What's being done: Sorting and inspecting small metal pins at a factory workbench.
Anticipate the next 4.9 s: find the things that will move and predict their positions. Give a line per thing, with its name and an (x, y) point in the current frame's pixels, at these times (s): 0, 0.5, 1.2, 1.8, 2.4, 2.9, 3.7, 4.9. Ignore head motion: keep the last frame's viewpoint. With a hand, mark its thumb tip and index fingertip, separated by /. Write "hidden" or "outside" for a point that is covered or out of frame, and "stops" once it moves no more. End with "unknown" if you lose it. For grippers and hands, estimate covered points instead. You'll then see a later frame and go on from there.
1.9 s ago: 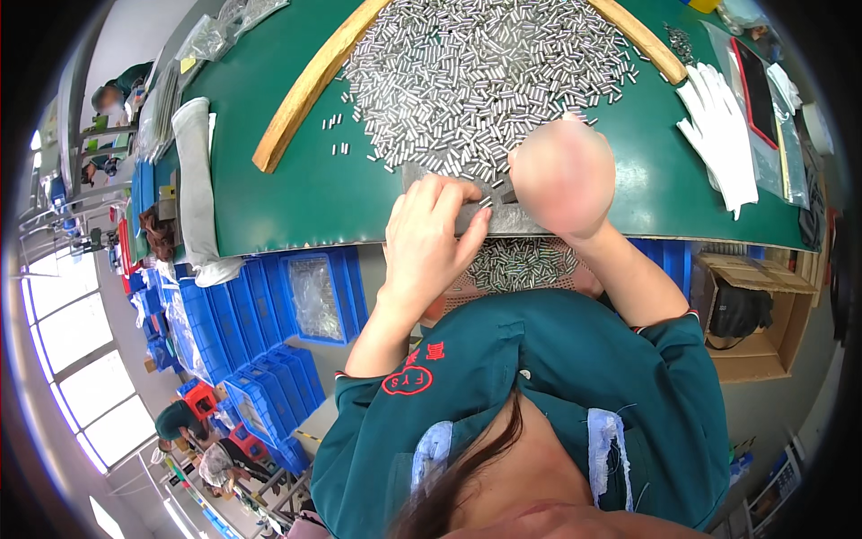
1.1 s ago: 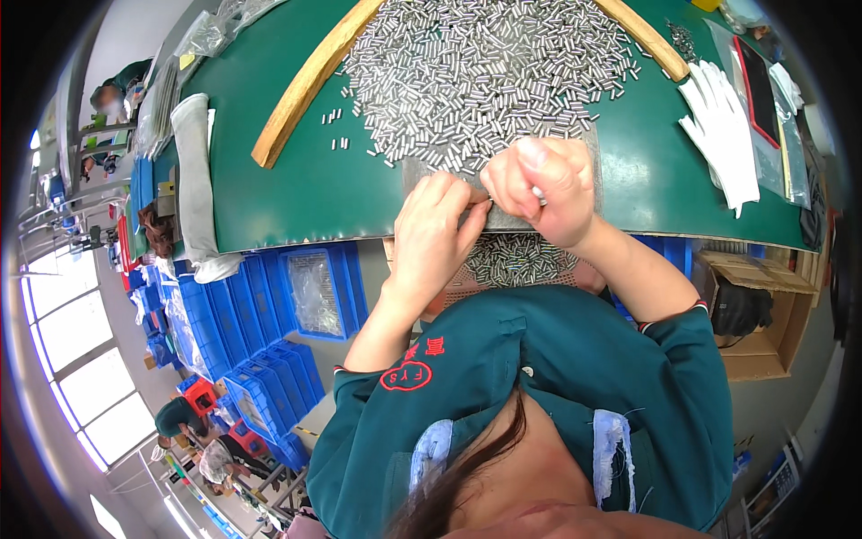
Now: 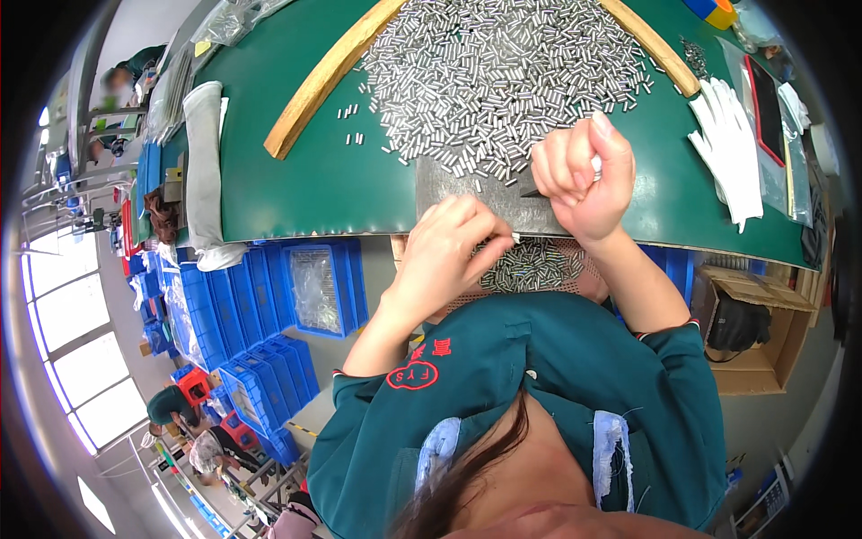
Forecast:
pointed deburring tool with white handle: (533, 194) (531, 190) (521, 191) (522, 198) (524, 200) (521, 199) (525, 194) (516, 200)
small metal pin: hidden (512, 195) (515, 194) (505, 203) (513, 249) hidden hidden hidden
small metal pin: hidden hidden hidden hidden hidden (485, 184) (500, 204) (505, 200)
left hand: (501, 243)/(499, 233) (502, 200)/(499, 193) (506, 204)/(501, 197) (496, 210)/(495, 201) (491, 242)/(493, 235) (478, 191)/(475, 180) (500, 209)/(500, 198) (496, 210)/(490, 203)
right hand: (596, 114)/(588, 181) (602, 117)/(588, 185) (562, 151)/(564, 206) (590, 120)/(583, 190) (576, 134)/(573, 203) (576, 129)/(573, 195) (594, 121)/(583, 187) (560, 153)/(556, 210)

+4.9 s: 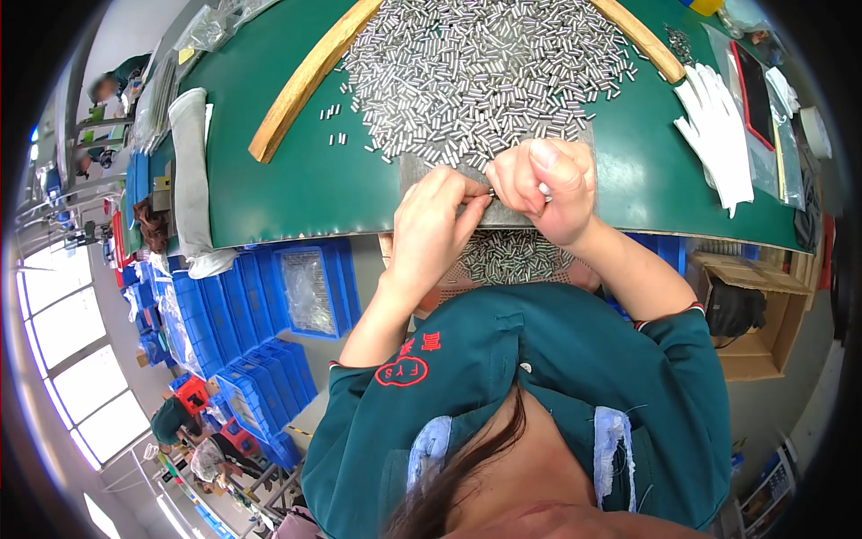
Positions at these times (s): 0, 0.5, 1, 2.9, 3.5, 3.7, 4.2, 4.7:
pointed deburring tool with white handle: (498, 193) (500, 197) (511, 193) (519, 189) (506, 197) (470, 189) (470, 185) (474, 182)
left hand: (482, 204)/(474, 198) (483, 202)/(476, 198) (451, 256)/(448, 247) (428, 263)/(422, 255) (431, 191)/(424, 183) (451, 179)/(441, 164) (445, 183)/(443, 170) (458, 195)/(455, 185)
right hand: (540, 144)/(540, 201) (556, 120)/(553, 186) (568, 105)/(560, 166) (584, 111)/(568, 170) (579, 117)/(574, 186) (540, 106)/(542, 177) (523, 118)/(533, 183) (540, 100)/(541, 167)

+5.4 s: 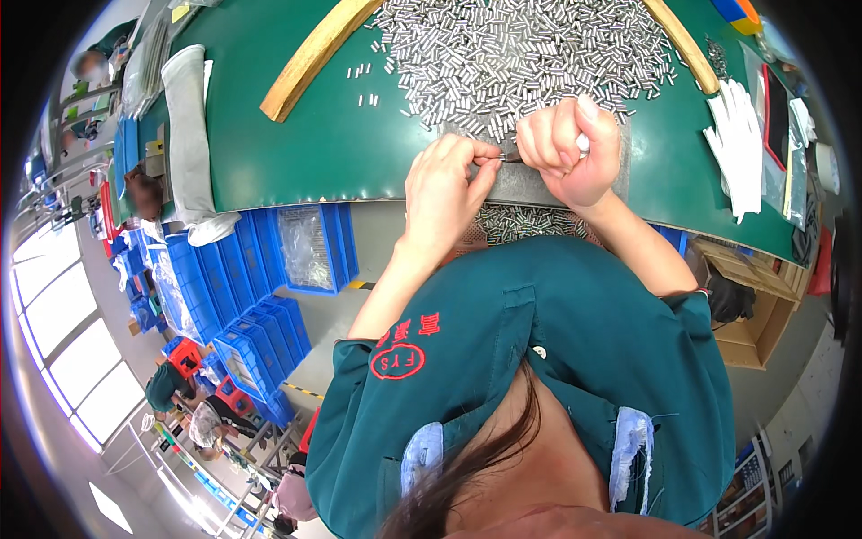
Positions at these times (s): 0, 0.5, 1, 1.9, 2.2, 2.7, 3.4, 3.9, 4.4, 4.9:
small metal pin: hidden hidden hidden hidden (504, 160) (508, 160) (495, 180) hidden hidden hidden
left hand: (492, 166)/(490, 158) (492, 167)/(490, 161) (490, 165)/(488, 156) (494, 171)/(495, 162) (481, 176)/(473, 164) (500, 166)/(494, 155) (493, 189)/(489, 177) (481, 146)/(484, 129) (495, 160)/(494, 144) (494, 169)/(490, 159)
right hand: (580, 97)/(576, 158) (558, 120)/(560, 182) (583, 90)/(579, 154) (596, 85)/(589, 147) (595, 88)/(588, 153) stops

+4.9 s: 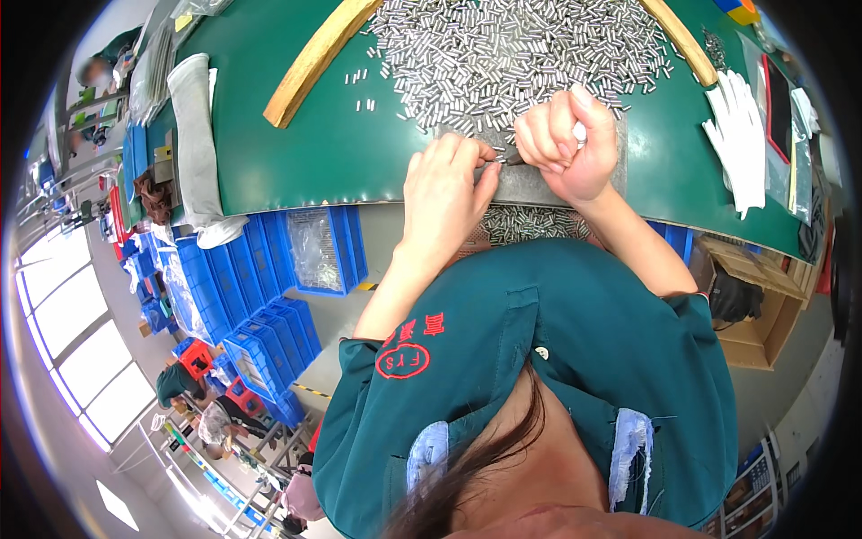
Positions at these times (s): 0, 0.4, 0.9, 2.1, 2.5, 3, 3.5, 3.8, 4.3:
left hand: (491, 169)/(486, 159) (491, 169)/(486, 163) (490, 171)/(488, 163) (490, 175)/(488, 167) (491, 175)/(488, 169) (494, 187)/(493, 176) (497, 161)/(495, 153) (493, 166)/(489, 160) (495, 169)/(486, 168)
right hand: (581, 85)/(577, 152) (583, 84)/(577, 150) (562, 102)/(560, 160) (586, 87)/(579, 153) (565, 109)/(567, 171) (588, 74)/(580, 137) (592, 80)/(584, 141) (587, 82)/(581, 144) (568, 113)/(564, 176)

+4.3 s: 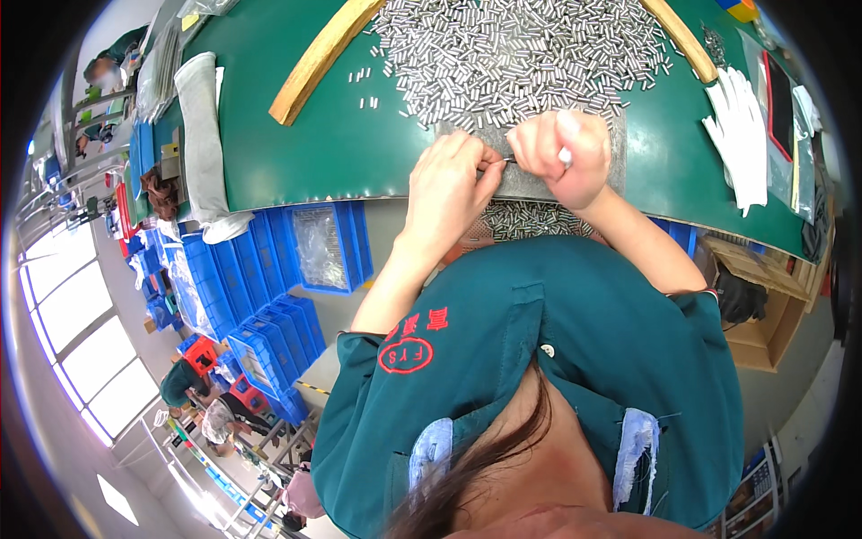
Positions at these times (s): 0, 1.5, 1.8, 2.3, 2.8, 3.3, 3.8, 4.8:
small metal pin: (506, 159) (504, 157) (503, 155) (513, 199) hidden hidden hidden hidden
small metal pin: hidden hidden hidden hidden (466, 137) (504, 152) stops
left hand: (496, 165)/(487, 164) (494, 165)/(489, 160) (491, 160)/(487, 155) (499, 196)/(495, 189) (472, 143)/(461, 136) (498, 158)/(493, 151) stops
right hand: (565, 108)/(563, 170) (575, 90)/(573, 152) (559, 98)/(566, 154) (587, 76)/(582, 137) (588, 76)/(583, 137) (591, 78)/(584, 140) (582, 80)/(577, 142) (591, 75)/(588, 138)

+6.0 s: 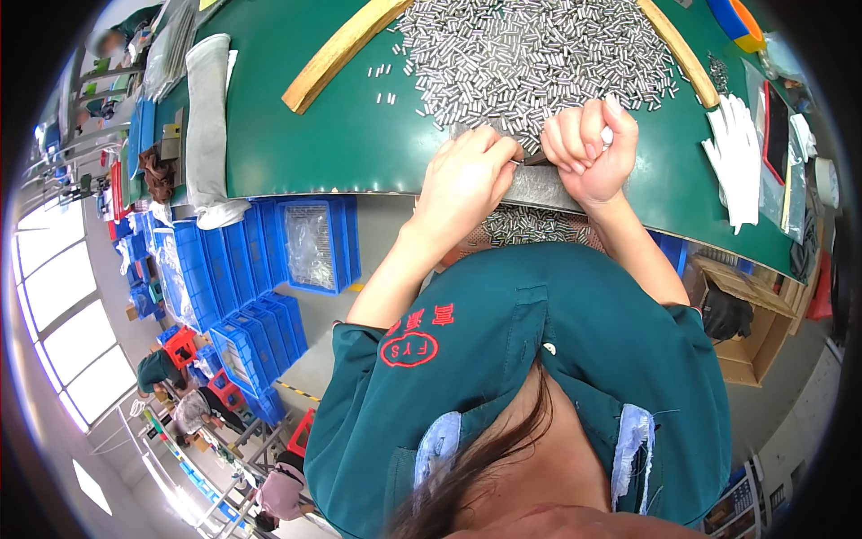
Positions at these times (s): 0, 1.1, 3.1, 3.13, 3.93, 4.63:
pointed deburring tool with white handle: (539, 162) (534, 165) (542, 164) (539, 165) (529, 161) (516, 158)
left hand: (509, 166)/(515, 157) (503, 173)/(498, 166) (348, 479)/(422, 485) (345, 464)/(411, 475) (496, 166)/(491, 155) (493, 169)/(487, 163)
right hand: (609, 97)/(600, 153) (594, 106)/(585, 163) (605, 95)/(595, 150) (605, 95)/(595, 150) (592, 89)/(584, 146) (570, 99)/(566, 156)

